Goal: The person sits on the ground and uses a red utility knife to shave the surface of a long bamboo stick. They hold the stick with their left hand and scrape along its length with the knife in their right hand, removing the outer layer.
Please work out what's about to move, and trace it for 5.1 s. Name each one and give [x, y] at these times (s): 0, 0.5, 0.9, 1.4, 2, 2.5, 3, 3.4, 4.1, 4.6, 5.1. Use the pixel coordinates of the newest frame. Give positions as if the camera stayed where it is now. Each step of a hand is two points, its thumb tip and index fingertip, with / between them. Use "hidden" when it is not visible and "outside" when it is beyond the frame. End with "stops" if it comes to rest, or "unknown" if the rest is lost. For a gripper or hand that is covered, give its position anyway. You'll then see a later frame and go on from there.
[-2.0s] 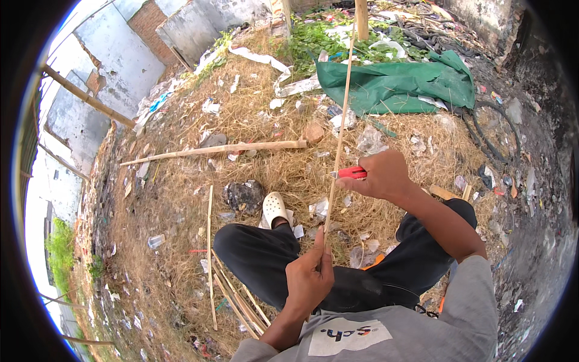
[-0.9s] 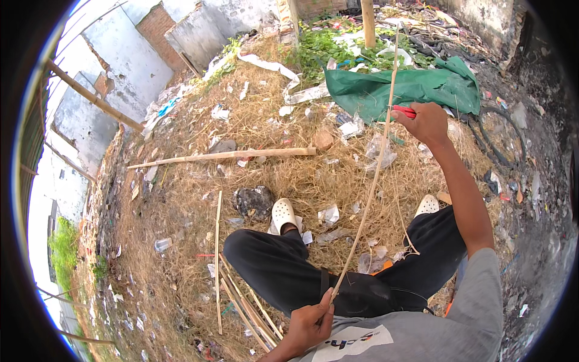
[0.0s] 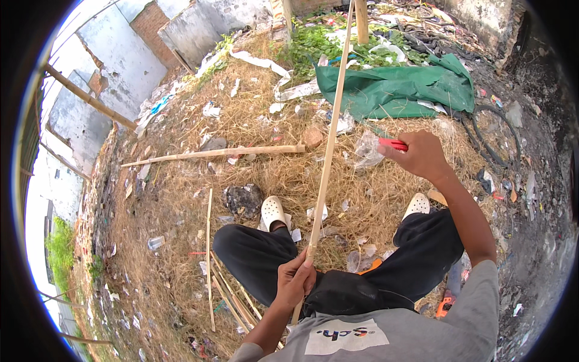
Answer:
long bamboo strip: [327, 167] [328, 166] [336, 167] [335, 185] [333, 181] [326, 176] [320, 175] [330, 170] [340, 174] [345, 185] [374, 186]
red utility knife: [394, 145] [341, 214] [345, 209] [354, 174] [341, 218] [341, 201] [339, 214] [342, 217] [358, 158] [368, 164] [414, 100]
left hand: [308, 261]/[314, 244] [324, 247]/[319, 227] [327, 256]/[322, 237] [322, 274]/[319, 255] [323, 255]/[320, 236] [320, 252]/[314, 234] [320, 246]/[312, 226] [327, 243]/[319, 227] [327, 263]/[322, 243] [322, 281]/[320, 261] [316, 311]/[317, 293]
right hand: [381, 154]/[408, 157] [331, 231]/[364, 207] [336, 222]/[369, 199] [344, 182]/[377, 168] [332, 239]/[363, 216] [334, 205]/[366, 189] [328, 233]/[357, 212] [333, 230]/[364, 208] [344, 173]/[377, 165] [354, 173]/[384, 160] [398, 104]/[423, 114]

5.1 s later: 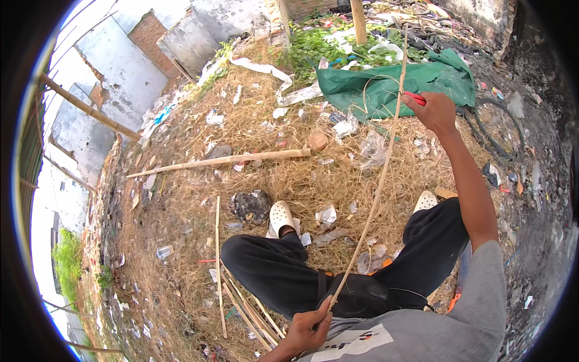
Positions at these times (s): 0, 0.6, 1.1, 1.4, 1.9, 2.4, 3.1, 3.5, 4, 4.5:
long bamboo strip: [381, 186] [321, 183] [340, 169] [336, 171] [334, 172] [346, 177] [361, 179] [375, 185] [383, 201] [334, 175]
red utility knife: [415, 98] [437, 124] [350, 214] [354, 211] [349, 207] [362, 180] [380, 143] [400, 113] [380, 160] [352, 214]
left hand: [329, 314]/[329, 296] [306, 292]/[311, 277] [336, 241]/[339, 223] [336, 246]/[332, 227] [334, 253]/[331, 234] [338, 265]/[334, 245] [342, 284]/[343, 264] [339, 305]/[340, 285] [316, 319]/[321, 305] [331, 244]/[330, 226]
right hand: [400, 102]/[425, 111] [422, 121]/[440, 137] [342, 234]/[372, 210] [345, 230]/[374, 206] [342, 216]/[374, 196] [351, 201]/[380, 177] [364, 153]/[395, 148] [384, 119]/[410, 125] [449, 98]/[460, 124] [343, 230]/[371, 211]

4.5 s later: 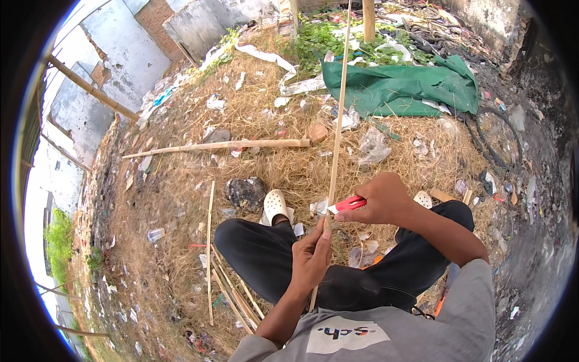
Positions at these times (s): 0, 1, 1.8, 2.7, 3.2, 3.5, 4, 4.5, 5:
long bamboo strip: [335, 165] [353, 171] [377, 181] [336, 176] [335, 161] [341, 165] [335, 165] [339, 168] [347, 169]
red utility knife: [350, 205] [372, 152] [410, 107] [381, 157] [357, 193] [361, 177] [356, 170] [361, 160] [373, 136]
left hand: [327, 233]/[327, 216] [333, 263]/[331, 246] [320, 309]/[323, 291] [303, 277]/[311, 264] [330, 220]/[338, 211] [335, 226]/[339, 212] [331, 240]/[330, 224] [332, 256]/[331, 244] [334, 271]/[332, 253]
right hand: [340, 220]/[369, 203] [358, 167]/[387, 159] [397, 107]/[419, 118] [421, 105]/[436, 128] [346, 210]/[376, 192] [345, 196]/[376, 182] [343, 190]/[374, 172] [348, 174]/[378, 160] [360, 146]/[389, 142]

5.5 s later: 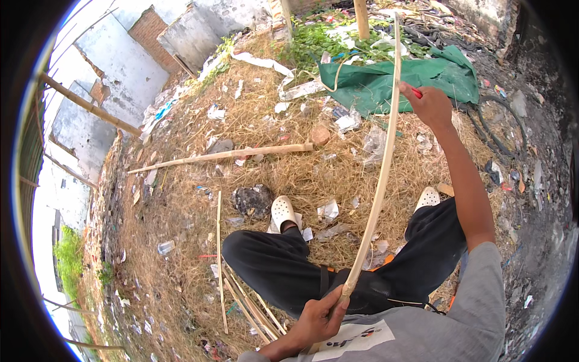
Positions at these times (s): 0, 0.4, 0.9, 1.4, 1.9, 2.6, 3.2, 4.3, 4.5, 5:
long bamboo strip: [383, 181] [393, 180] [342, 167] [354, 167] [377, 172] [376, 178] [387, 185] [373, 149] [362, 122] [307, 196]
red utility knife: [414, 92] [448, 100] [366, 199] [377, 162] [403, 129] [408, 108] [427, 92] [383, 131] [377, 138] [354, 195]
left hand: [345, 304]/[346, 285] [346, 290]/[348, 270] [342, 236]/[336, 214] [347, 250]/[343, 228] [347, 286]/[344, 266] [336, 303]/[333, 281] [329, 319]/[331, 300] [380, 203]/[371, 182] [336, 187]/[315, 161] [288, 199]/[279, 190]
right hand: [405, 88]/[426, 106] [428, 91]/[447, 117] [356, 217]/[385, 194] [365, 176]/[395, 162] [384, 140]/[410, 139] [393, 115]/[419, 116] [416, 92]/[434, 100] [359, 140]/[366, 153] [359, 152]/[364, 154] [357, 204]/[361, 187]

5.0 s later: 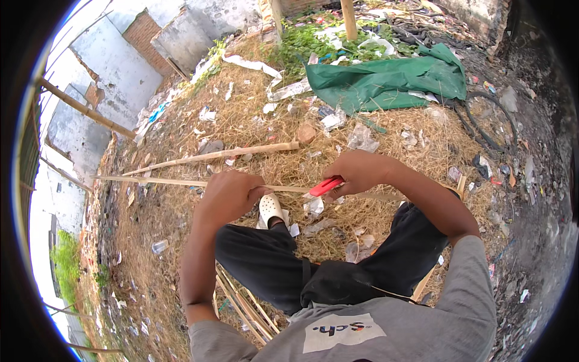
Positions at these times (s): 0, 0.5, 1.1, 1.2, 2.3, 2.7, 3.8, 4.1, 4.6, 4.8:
long bamboo strip: [280, 188] [300, 194] [328, 210] [325, 209] [326, 211] [325, 219] [321, 211] [320, 211] [326, 218] [309, 207]
red utility knife: [327, 186] [368, 120] [365, 124] [359, 129] [353, 139] [356, 127] [352, 143] [347, 158] [407, 103] [349, 176]
left hand: [263, 191]/[256, 183] [285, 233]/[286, 247] [321, 254]/[327, 246] [325, 233]/[333, 220] [326, 224]/[330, 209] [325, 239]/[330, 225] [313, 231]/[329, 224] [311, 232]/[327, 224] [318, 254]/[332, 245] [305, 235]/[316, 223]
right hand: [329, 195]/[334, 179] [345, 125]/[347, 133] [341, 133]/[347, 140] [337, 138]/[344, 146] [342, 152]/[373, 140] [348, 130]/[374, 125] [337, 162]/[367, 153] [335, 178]/[363, 163] [385, 98]/[402, 117] [334, 193]/[362, 174]

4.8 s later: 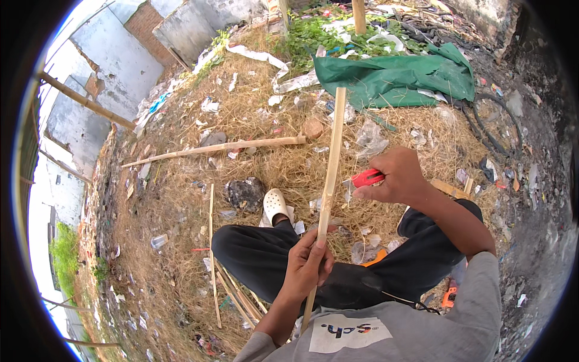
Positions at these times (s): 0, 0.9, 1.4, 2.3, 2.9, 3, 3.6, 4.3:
long bamboo strip: [326, 210] [334, 210] [336, 218] [325, 219] [330, 218] [327, 217] [337, 223] [319, 219]
red utility knife: [368, 178] [368, 144] [376, 127] [351, 195] [355, 179] [349, 195] [369, 145] [356, 192]
left hand: [321, 240]/[333, 226] [329, 236]/[342, 228] [331, 247]/[343, 239] [318, 250]/[332, 245] [319, 243]/[332, 248] [318, 240]/[331, 245] [325, 247]/[336, 256] [315, 250]/[328, 250]
right hand: [353, 196]/[381, 177] [352, 161]/[382, 146] [361, 139]/[387, 130] [342, 210]/[369, 189] [342, 201]/[371, 179] [339, 212]/[368, 187] [352, 164]/[384, 156] [347, 204]/[374, 185]

